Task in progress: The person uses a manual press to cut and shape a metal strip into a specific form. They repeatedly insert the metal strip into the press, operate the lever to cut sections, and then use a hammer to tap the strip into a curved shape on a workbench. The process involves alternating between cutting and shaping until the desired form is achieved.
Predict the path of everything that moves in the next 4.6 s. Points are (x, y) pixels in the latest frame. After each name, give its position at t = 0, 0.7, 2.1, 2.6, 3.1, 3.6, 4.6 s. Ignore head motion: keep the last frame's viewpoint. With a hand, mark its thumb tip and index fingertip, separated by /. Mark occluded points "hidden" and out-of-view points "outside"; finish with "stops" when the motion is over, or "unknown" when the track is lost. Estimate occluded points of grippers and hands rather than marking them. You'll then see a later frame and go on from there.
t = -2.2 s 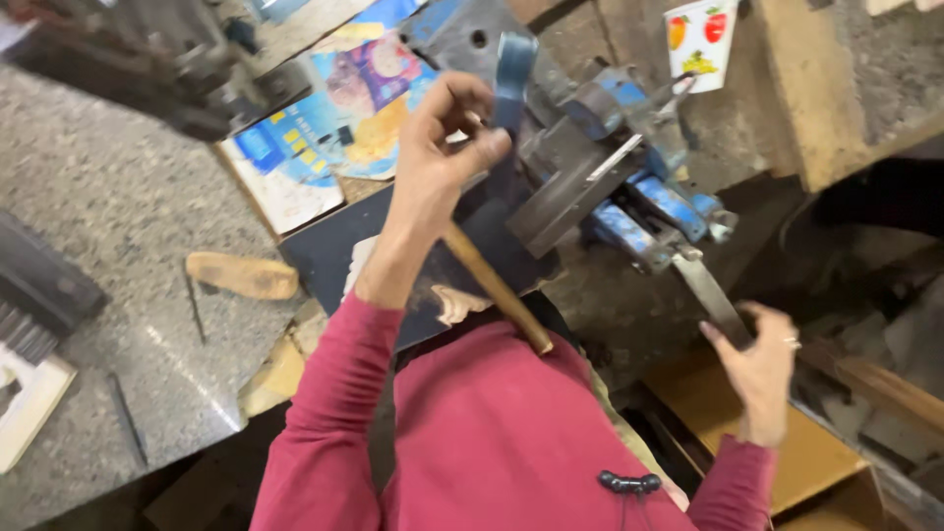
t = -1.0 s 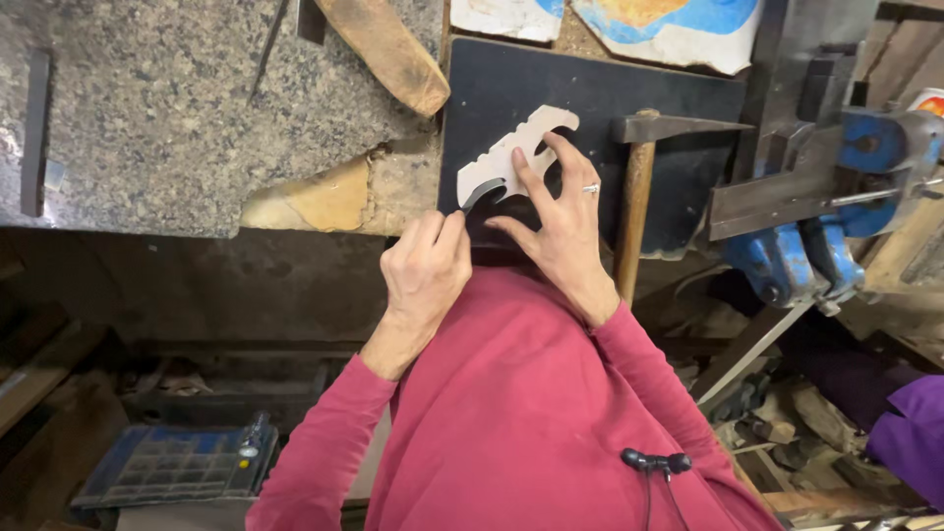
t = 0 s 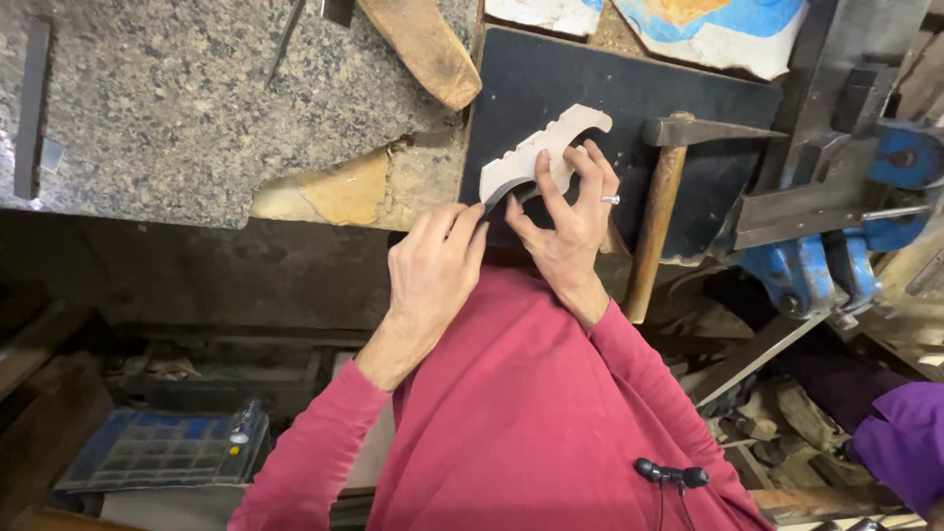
curved blue steel strip: (500, 192) (501, 186) outside outside outside outside outside
long metal press lever: (758, 361) (758, 361) (724, 355) (732, 355) (724, 346) (728, 347) (736, 354)
left hand: (481, 224)/(479, 207) (473, 220)/(484, 190) outside outside outside outside outside
right hand: (514, 197)/(536, 154) (509, 201)/(530, 154) (721, 413)/(727, 418) (740, 417)/(746, 422) (731, 409)/(740, 409) stops

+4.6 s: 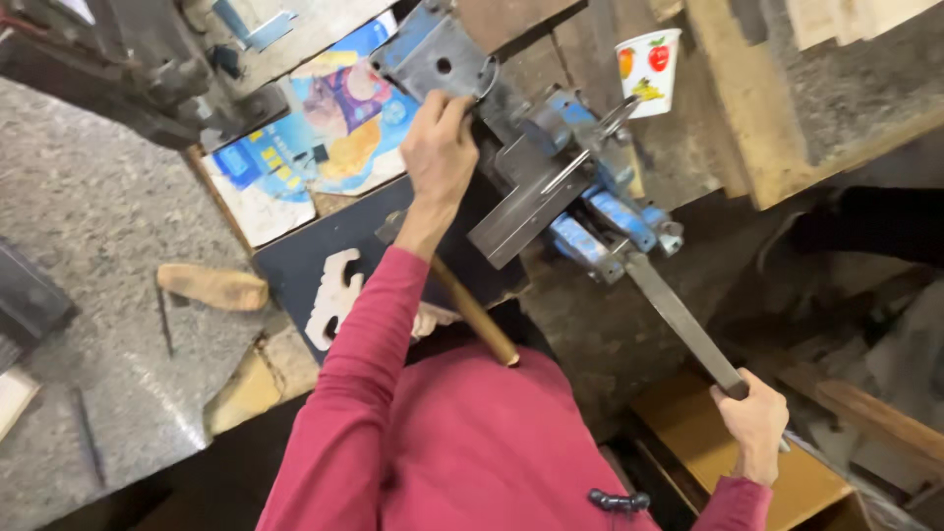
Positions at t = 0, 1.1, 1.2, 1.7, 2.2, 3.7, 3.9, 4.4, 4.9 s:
curved blue steel strip: (487, 83) (272, 381) (254, 376) (261, 353) (258, 353) (286, 318) (315, 257) (446, 87) (460, 81)
long metal press lever: (684, 324) (634, 335) (634, 335) (634, 335) (634, 335) (634, 335) (634, 335) (683, 334) (679, 335)
left hand: (469, 114)/(471, 98) (259, 397)/(255, 390) (251, 398)/(244, 392) (263, 383)/(254, 371) (264, 383)/(252, 371) (271, 351)/(271, 329) (301, 291)/(294, 268) (422, 125)/(437, 103) (436, 117)/(447, 99)
right hand: (716, 384)/(731, 377) (296, 379)/(273, 362) (281, 380)/(249, 349) (295, 357)/(265, 321) (294, 352)/(272, 321) (323, 328)/(326, 292) (532, 310)/(575, 288) (699, 387)/(720, 385) (699, 377)/(713, 376)

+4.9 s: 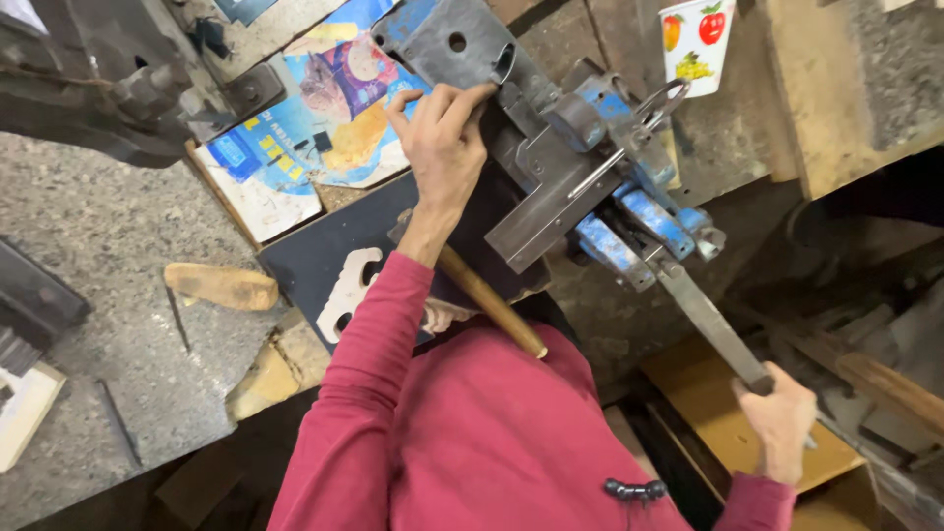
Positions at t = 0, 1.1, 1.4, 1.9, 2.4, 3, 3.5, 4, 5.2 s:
curved blue steel strip: (501, 68) (489, 83) (484, 85) (455, 127) (305, 435) (272, 389) (279, 379) (284, 379) (287, 400)
white cut-out template: (348, 291) (348, 291) (348, 291) (348, 291) (348, 291) (352, 304) (369, 300) (377, 298) (371, 293)
long metal press lever: (714, 326) (713, 318) (709, 320) (692, 320) (700, 344) stops
left hand: (470, 111)/(486, 91) (449, 127)/(475, 97) (443, 123)/(469, 99) (444, 192)/(434, 168) (293, 445)/(319, 417) (271, 416)/(263, 409) (286, 406)/(278, 402) (294, 404)/(274, 388) (292, 411)/(273, 387)
right hand: (734, 372)/(749, 372) (734, 376)/(753, 362) (744, 377)/(757, 371) (681, 368)/(721, 329) (327, 450)/(295, 426) (310, 391)/(267, 355) (318, 378)/(283, 347) (316, 376)/(288, 348) (308, 374)/(277, 372)

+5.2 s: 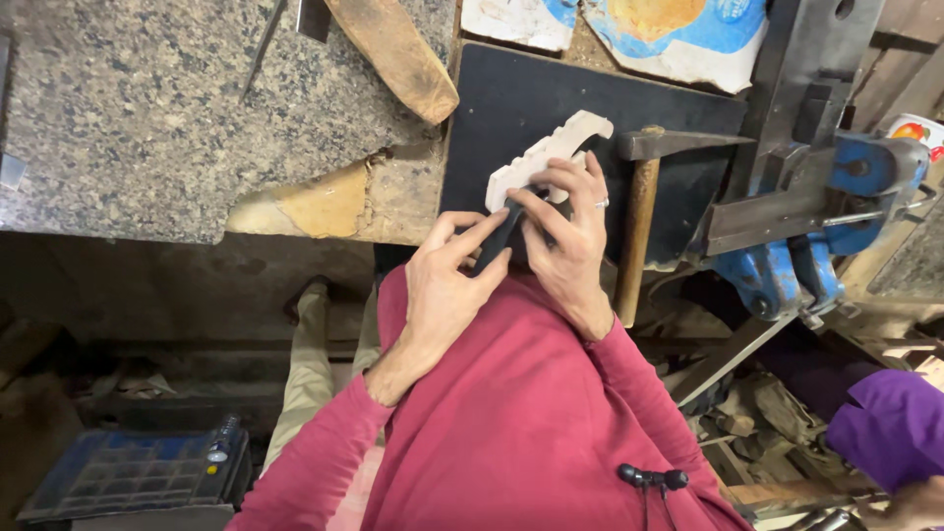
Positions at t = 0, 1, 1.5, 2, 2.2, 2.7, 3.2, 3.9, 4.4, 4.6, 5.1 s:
curved blue steel strip: (499, 235) (811, 300) outside outside outside (942, 85) (933, 90) outside outside (942, 195) (506, 209)
white cut-out template: (543, 158) (529, 112) stops
long metal press lever: (733, 364) (733, 364) (733, 364) (716, 354) (717, 356) (706, 347) (699, 339) (723, 344) (727, 353) stops
left hand: (507, 252)/(502, 210) (790, 304)/(873, 257) (940, 221)/outside (941, 99)/outside (916, 84)/outside (910, 87)/outside (892, 78)/(941, 76) outside (932, 275)/(937, 254) (796, 282)/(822, 255) (464, 238)/(474, 222)
right hand: (529, 217)/(516, 193) (808, 297)/(803, 287) (819, 371)/(850, 367) (723, 409)/(730, 416) (731, 411)/(739, 418) (710, 395)/(721, 393) (704, 388)/(716, 387) (717, 386)/(728, 382) outside (911, 266)/(860, 250) (574, 224)/(585, 181)

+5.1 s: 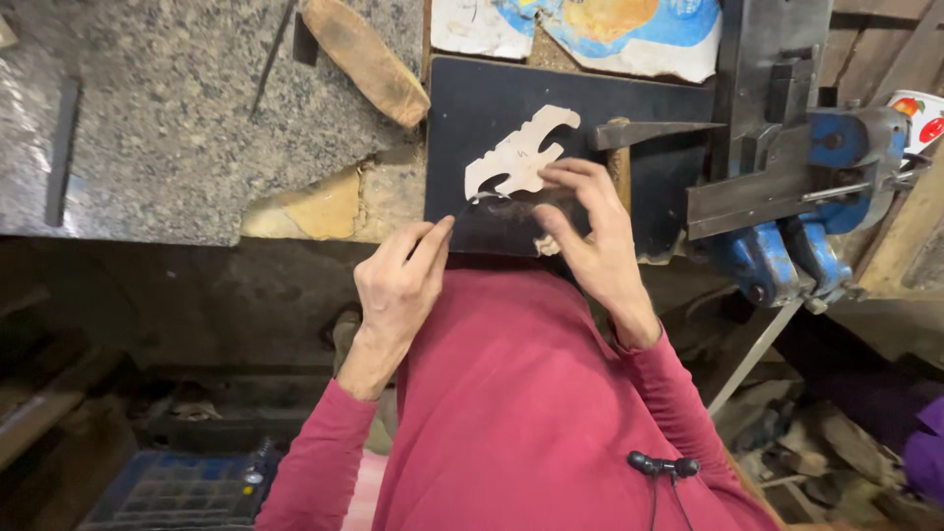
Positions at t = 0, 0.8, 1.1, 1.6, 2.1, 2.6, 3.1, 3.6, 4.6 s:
curved blue steel strip: (475, 205) (473, 182) (472, 182) (477, 182) (493, 191) (573, 169) (855, 113) (925, 39) (862, 39)
long metal press lever: (754, 355) (754, 355) (754, 355) (754, 355) (754, 355) (754, 355) (754, 355) (729, 347) (719, 348)
left hand: (442, 234)/(447, 217) (467, 217)/(464, 220) (468, 216)/(464, 216) (470, 219)/(465, 186) (462, 219)/(473, 184) (585, 187)/(604, 153) (800, 199)/(805, 176) (885, 59)/(900, 39) (816, 35)/(865, 26)
right hand: (538, 212)/(543, 174) (489, 196)/(497, 135) (493, 191)/(500, 139) (492, 191)/(500, 141) (501, 205)/(509, 177) (618, 241)/(631, 218) (827, 253)/(850, 232) (720, 383)/(730, 389) (723, 400)/(738, 399)

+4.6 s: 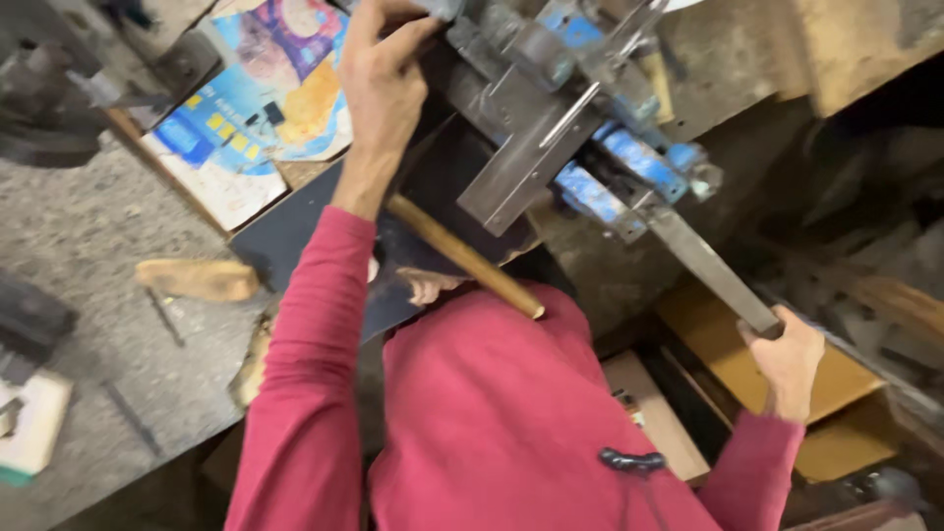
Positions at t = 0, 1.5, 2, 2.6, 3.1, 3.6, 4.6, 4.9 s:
curved blue steel strip: (454, 12) (378, 75) (222, 346) (268, 358) (279, 340) (275, 341) (310, 332) (322, 324)
white cut-out template: (373, 270) (373, 270) (373, 270) (343, 261) (353, 249) (346, 241) (344, 214) (347, 206)
long metal press lever: (714, 271) (667, 277) stops
left hand: (412, 46)/(432, 12) (383, 160)/(376, 136) (208, 428)/(166, 437) (274, 377)/(267, 377) (290, 361)/(287, 366) (297, 360)/(289, 366) (101, 415)/(98, 410) (86, 439)/(69, 441)
right hand: (747, 328)/(771, 317) (680, 285)/(690, 271) (263, 373)/(279, 373) (298, 352)/(267, 318) (308, 333)/(277, 312) (288, 335)/(267, 319) (299, 314)/(274, 298) (306, 308)/(286, 287)

